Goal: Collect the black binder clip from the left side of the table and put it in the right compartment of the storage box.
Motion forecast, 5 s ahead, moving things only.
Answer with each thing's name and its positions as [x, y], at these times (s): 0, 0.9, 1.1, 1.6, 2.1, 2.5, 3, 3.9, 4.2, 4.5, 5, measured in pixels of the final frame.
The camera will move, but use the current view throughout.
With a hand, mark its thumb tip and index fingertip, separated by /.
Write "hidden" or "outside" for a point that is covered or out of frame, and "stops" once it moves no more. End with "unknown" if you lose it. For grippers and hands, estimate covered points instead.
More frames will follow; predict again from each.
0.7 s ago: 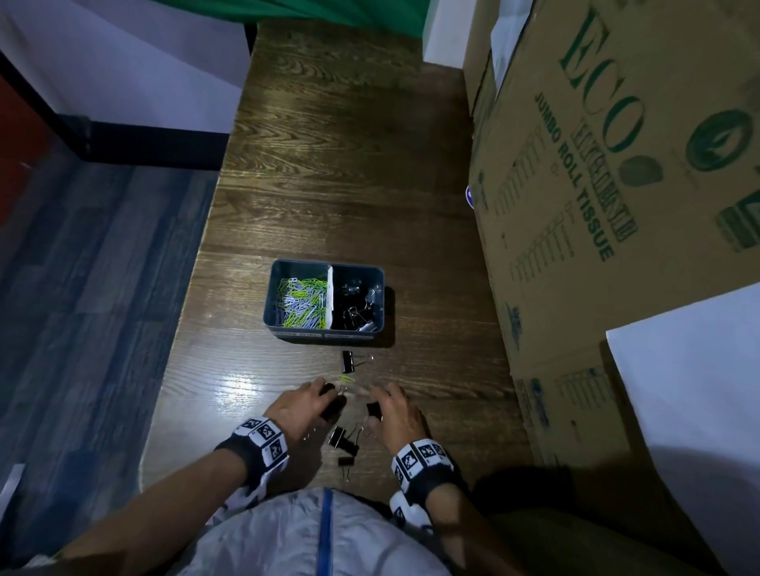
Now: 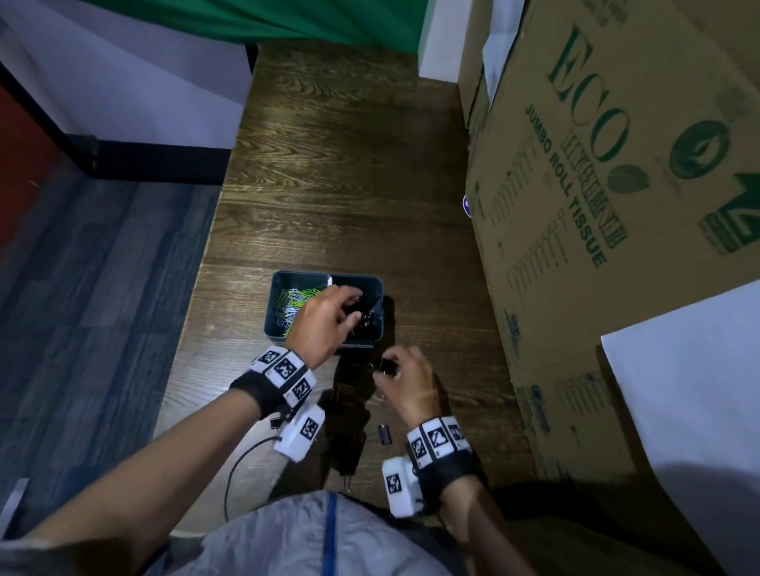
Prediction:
black binder clip: hidden [331, 412] [328, 407] [328, 401] [368, 320] hidden hidden hidden hidden hidden hidden
black binder clip: [349, 372] [350, 370] [378, 379] [385, 390] [392, 401] [376, 322] hidden hidden hidden hidden hidden
black binder clip: [385, 433] [385, 433] [385, 433] [385, 433] [385, 433] [385, 433] [385, 433] [382, 428] [376, 325] hidden hidden
black binder clip: [337, 445] [337, 445] [337, 445] [337, 445] [337, 445] [337, 445] [337, 445] [332, 444] [343, 381] [355, 311] hidden
left hand: [359, 314]/[361, 295] [316, 436]/[327, 408] [318, 430]/[328, 402] [329, 428]/[327, 410] [373, 338]/[372, 314] [312, 403]/[307, 386] [287, 475]/[296, 440] [318, 447]/[325, 429] [324, 421]/[328, 417] [356, 322]/[360, 305] [322, 477]/[344, 438]
right hand: [378, 374]/[381, 359] [382, 403]/[355, 367] [391, 414]/[380, 374] [395, 423]/[379, 396] [392, 409]/[386, 398] [369, 331]/[372, 313] [389, 445]/[367, 399] [384, 425]/[373, 423] [368, 331]/[369, 319] [368, 366]/[368, 356] [365, 463]/[342, 447]

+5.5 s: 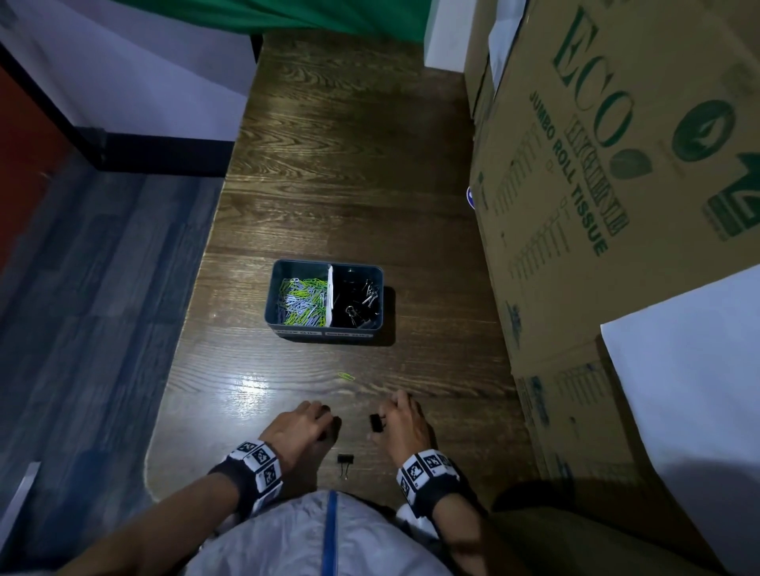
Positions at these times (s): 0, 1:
black binder clip: [376, 423] [388, 343]
left hand: [326, 444]/[323, 432] [341, 460]/[363, 440]
right hand: [369, 435]/[380, 413] [385, 346]/[382, 338]

